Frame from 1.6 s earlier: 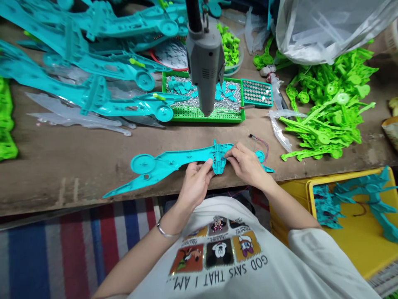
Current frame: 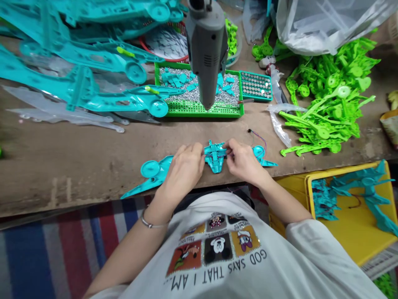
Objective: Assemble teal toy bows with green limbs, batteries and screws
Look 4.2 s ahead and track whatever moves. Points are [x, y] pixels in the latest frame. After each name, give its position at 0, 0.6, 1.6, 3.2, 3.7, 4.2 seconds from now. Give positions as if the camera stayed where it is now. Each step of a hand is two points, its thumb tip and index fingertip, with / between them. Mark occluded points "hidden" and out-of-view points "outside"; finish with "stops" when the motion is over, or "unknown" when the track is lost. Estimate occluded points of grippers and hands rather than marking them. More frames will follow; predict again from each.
thin red and black wire with small switch: [239, 151] [227, 151] [224, 151] [221, 152] [186, 153] [188, 156]
left hand: [202, 156]/[203, 156] [194, 159]/[194, 154] [195, 165]/[196, 159] [183, 150]/[183, 145] [119, 168]/[111, 156] [109, 172]/[101, 165]
right hand: [230, 156]/[222, 151] [231, 152]/[226, 146] [222, 155]/[216, 146] [251, 145]/[250, 140] [245, 146]/[242, 142] [242, 153]/[239, 147]

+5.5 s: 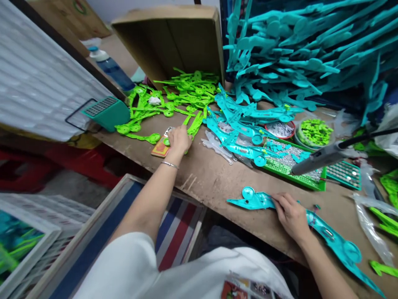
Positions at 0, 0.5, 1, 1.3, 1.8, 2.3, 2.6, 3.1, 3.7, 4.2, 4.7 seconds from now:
teal toy bow body half: [302, 213] [302, 216] [300, 213] [302, 212] [297, 213] [293, 213] [293, 213] [296, 216] stops
thin red and black wire with small switch: hidden hidden hidden hidden hidden [276, 200] [276, 201] [275, 204] [258, 200] [255, 193] [256, 192]
lime green bow limb with round hub: [195, 125] [192, 132] [137, 139] [134, 144] [216, 172] [236, 185] [238, 183] [239, 189] stops
left hand: [192, 137]/[188, 130] [188, 135]/[186, 130] [151, 141]/[152, 138] [143, 146]/[148, 137] [219, 181]/[233, 170] [240, 197]/[254, 191] [241, 196]/[255, 192] [246, 225]/[256, 201] [245, 206]/[247, 202] [241, 198]/[243, 201] [246, 201]/[248, 204]
right hand: [276, 202]/[270, 197] [278, 205]/[273, 199] [278, 206]/[274, 200] [278, 205]/[275, 199] [277, 203]/[273, 199] [279, 205]/[274, 202] [280, 205]/[275, 202] [281, 206]/[274, 203] [256, 200]/[251, 199] [256, 199]/[256, 189] [251, 186]/[250, 190]

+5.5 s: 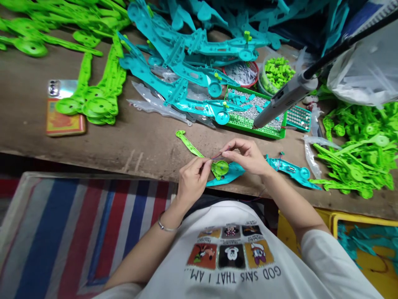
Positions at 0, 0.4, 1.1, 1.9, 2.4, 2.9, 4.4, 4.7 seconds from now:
thin red and black wire with small switch: [220, 155] [222, 154] [225, 158] [223, 161] [220, 162] [214, 157] [208, 158] [208, 158]
left hand: [210, 163]/[211, 165] [209, 164]/[211, 164] [210, 166]/[211, 166] [209, 168]/[211, 168] [210, 169]/[211, 169] [207, 167]/[208, 164] [199, 161]/[194, 152] [203, 160]/[197, 155]
right hand: [222, 154]/[223, 153] [230, 151]/[229, 150] [234, 144]/[228, 145] [231, 160]/[225, 162] [239, 164]/[226, 145] [215, 157]/[214, 155] [207, 159]/[207, 157] [209, 160]/[206, 158]

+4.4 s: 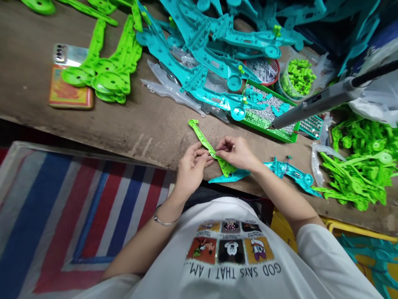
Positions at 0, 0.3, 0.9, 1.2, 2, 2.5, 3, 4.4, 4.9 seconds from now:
thin red and black wire with small switch: [219, 153] [219, 153] [219, 155] [220, 151] [216, 157] [222, 159] [226, 160] [237, 162] [240, 161]
left hand: [210, 154]/[205, 144] [215, 154]/[208, 148] [219, 157]/[210, 151] [218, 159]/[212, 150] [219, 159]/[211, 152] [221, 158]/[210, 150] [222, 158]/[207, 146] [232, 179]/[238, 164] [232, 178]/[241, 164]
right hand: [218, 153]/[217, 151] [219, 155]/[217, 152] [221, 158]/[217, 149] [223, 159]/[216, 157] [223, 168]/[216, 160] [231, 168]/[223, 164] [235, 166]/[228, 165] [247, 166]/[243, 164] [253, 165]/[249, 164]

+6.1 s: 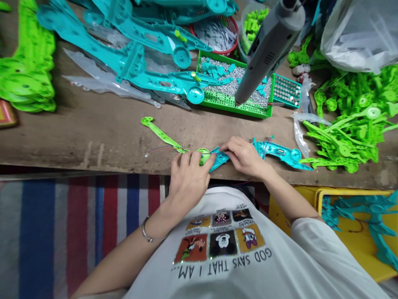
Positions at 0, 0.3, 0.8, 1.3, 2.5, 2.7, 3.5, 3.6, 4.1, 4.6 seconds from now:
thin red and black wire with small switch: [213, 151] [213, 151] [213, 151] [214, 153] [217, 153] [209, 152] [191, 153] [191, 152] [189, 152] [187, 152]
left hand: [205, 170]/[214, 155] [206, 170]/[215, 154] [206, 170]/[216, 154] [207, 169]/[217, 155] [212, 172]/[217, 153] [214, 174]/[212, 155] [190, 171]/[191, 155] [182, 167]/[183, 151] [180, 164]/[183, 149] [181, 163]/[184, 149]
right hand: [227, 151]/[220, 153] [227, 153]/[221, 154] [226, 151]/[222, 154] [228, 151]/[224, 154] [248, 151]/[241, 150] [226, 140]/[217, 141] [172, 140]/[166, 142] [171, 140]/[165, 143] [160, 135]/[155, 139] [160, 135]/[149, 140]

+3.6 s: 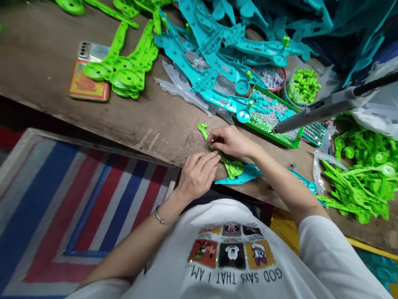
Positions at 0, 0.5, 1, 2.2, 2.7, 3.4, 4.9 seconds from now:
right hand: [214, 145]/[209, 146] [210, 140]/[205, 142] [209, 139]/[200, 141] [213, 138]/[203, 130] stops

